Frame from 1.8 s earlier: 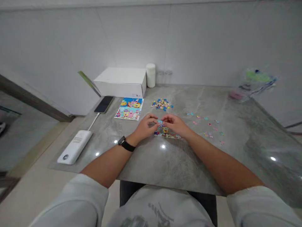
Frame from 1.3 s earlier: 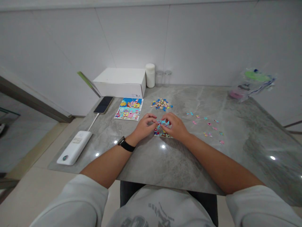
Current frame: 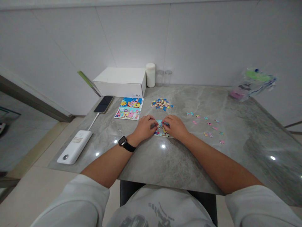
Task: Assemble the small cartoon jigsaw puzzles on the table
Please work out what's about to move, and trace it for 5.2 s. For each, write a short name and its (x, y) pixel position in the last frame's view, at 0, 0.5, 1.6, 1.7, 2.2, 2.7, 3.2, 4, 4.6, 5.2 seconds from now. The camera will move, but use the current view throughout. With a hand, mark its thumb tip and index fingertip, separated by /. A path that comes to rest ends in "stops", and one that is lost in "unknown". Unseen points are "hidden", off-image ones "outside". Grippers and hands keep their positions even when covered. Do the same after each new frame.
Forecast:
right hand: (163, 125)/(161, 124) (161, 125)/(160, 123) (159, 133)/(159, 133) (159, 133)/(158, 132) (161, 130)/(159, 130) (161, 132)/(160, 132) (163, 126)/(160, 127) (224, 115)/(221, 114) (226, 127)/(223, 127) (224, 134)/(218, 132)

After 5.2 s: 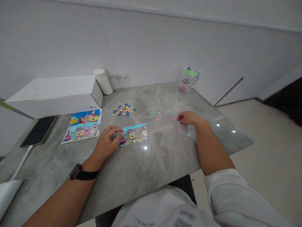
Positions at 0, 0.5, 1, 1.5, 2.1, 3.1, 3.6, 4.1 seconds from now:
turquoise jigsaw piece: (166, 113) (166, 113) (166, 113) (167, 113) (169, 115) (160, 124) stops
right hand: (181, 122)/(178, 121) (175, 121)/(174, 121) (170, 118)/(169, 118) (168, 114)/(166, 112) (169, 117)/(169, 116) (163, 123)/(162, 122) (179, 111)/(178, 111) (175, 120)/(174, 119)

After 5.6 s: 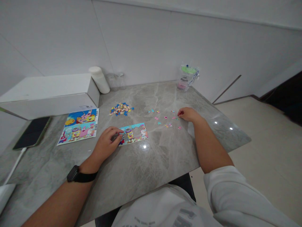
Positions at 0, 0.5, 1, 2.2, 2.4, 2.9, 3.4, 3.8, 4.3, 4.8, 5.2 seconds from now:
light blue patterned jigsaw piece: (150, 112) (150, 112) (150, 112) (149, 113) (145, 115) (133, 123) (133, 127) stops
left hand: (122, 135)/(123, 133) (122, 135)/(123, 133) (122, 134)/(123, 133) (121, 135)/(124, 133) (121, 135)/(124, 133) (124, 137)/(127, 133) (128, 142)/(131, 134) stops
right hand: (181, 116)/(178, 117) (178, 121)/(178, 120) (175, 114)/(174, 114) (151, 115)/(150, 113) (148, 115)/(146, 115) (135, 126)/(134, 125) (136, 127)/(134, 128) (135, 128)/(133, 128) stops

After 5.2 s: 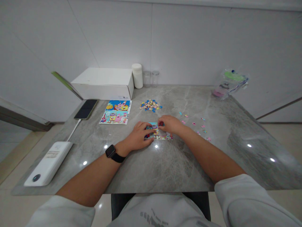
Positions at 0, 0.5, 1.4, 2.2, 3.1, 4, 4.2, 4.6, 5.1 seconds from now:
gray-green jigsaw piece: (206, 132) (206, 132) (206, 132) (206, 132) (206, 132) (209, 130) (208, 130) (201, 128) (167, 121)
left hand: (153, 139)/(157, 133) (153, 139)/(157, 132) (144, 132)/(148, 126) (146, 134)/(149, 127) (148, 130)/(151, 127) (149, 131)/(151, 127) (149, 131)/(151, 127) (148, 130)/(152, 126) (149, 128)/(151, 121)
right hand: (159, 128)/(159, 126) (162, 125)/(160, 125) (170, 130)/(169, 129) (168, 134)/(167, 130) (217, 111)/(215, 111) (209, 131)/(209, 131) (205, 134)/(208, 133) (199, 131)/(202, 130) (166, 123)/(166, 121)

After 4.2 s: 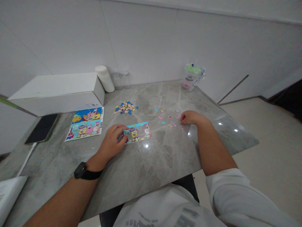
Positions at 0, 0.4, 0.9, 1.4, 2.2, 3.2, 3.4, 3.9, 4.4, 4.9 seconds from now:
gray-green jigsaw piece: (182, 120) (175, 119) (141, 121) (133, 127) (130, 129) (128, 134) stops
right hand: (181, 124)/(182, 123) (175, 123)/(176, 122) (140, 123)/(142, 121) (134, 129)/(133, 128) (132, 131)/(131, 129) (133, 133)/(131, 133) (132, 135)/(130, 135) (131, 135)/(130, 136) (135, 134)/(131, 135) (134, 134)/(130, 134)

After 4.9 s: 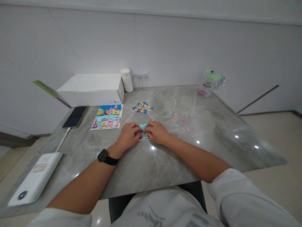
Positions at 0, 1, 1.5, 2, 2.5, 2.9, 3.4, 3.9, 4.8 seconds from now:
left hand: (139, 132)/(143, 132) (140, 131)/(143, 130) (140, 131)/(143, 131) (140, 131)/(143, 130) (140, 130)/(143, 129) (140, 130)/(143, 129) (138, 129)/(140, 120) stops
right hand: (148, 132)/(144, 132) (196, 113)/(195, 112) (193, 117)/(190, 115) (192, 124)/(192, 124) (187, 124)/(184, 123) (184, 122)/(181, 122) (187, 118)/(185, 118) (189, 118)/(186, 118) (204, 124)/(200, 121)

